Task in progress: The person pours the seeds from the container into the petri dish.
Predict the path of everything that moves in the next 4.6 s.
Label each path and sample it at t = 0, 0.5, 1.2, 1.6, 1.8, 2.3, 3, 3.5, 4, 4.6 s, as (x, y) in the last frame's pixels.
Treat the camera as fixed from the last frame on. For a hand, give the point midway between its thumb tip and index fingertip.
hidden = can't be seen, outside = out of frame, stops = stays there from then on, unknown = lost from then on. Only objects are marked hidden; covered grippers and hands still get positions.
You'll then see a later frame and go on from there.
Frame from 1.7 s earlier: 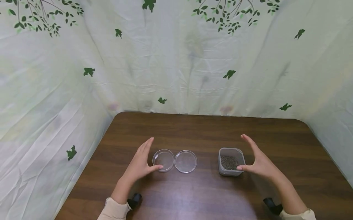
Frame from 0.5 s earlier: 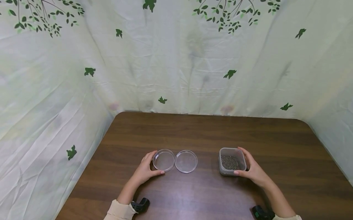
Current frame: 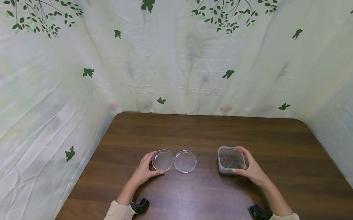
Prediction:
clear square plastic seed container: (231, 160) (230, 151) (210, 141) (194, 140) (189, 140) (181, 143) (177, 146) (175, 146) stops
right hand: (230, 158) (228, 148) (207, 139) (192, 139) (186, 140) (178, 142) (172, 146) (169, 147) (166, 148) (166, 148)

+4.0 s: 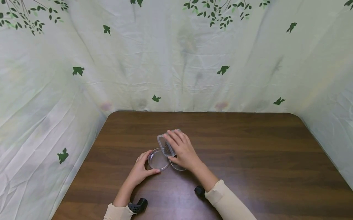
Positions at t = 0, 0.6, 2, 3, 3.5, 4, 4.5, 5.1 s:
clear square plastic seed container: (169, 144) (168, 144) hidden (171, 143) (172, 140) (184, 136) (206, 134) (219, 139)

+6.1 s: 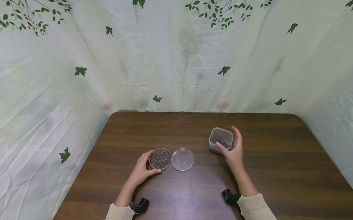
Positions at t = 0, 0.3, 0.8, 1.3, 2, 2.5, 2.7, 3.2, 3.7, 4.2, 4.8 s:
clear round petri dish lid: (183, 159) (183, 159) (183, 159) (183, 159) (183, 160) (181, 157) (180, 156) (175, 155) (172, 154) (167, 155) (162, 156)
right hand: (220, 135) (208, 138) (190, 147) (182, 155) (181, 159) (179, 156) (176, 154) (168, 152) (164, 152) (160, 154) (158, 156)

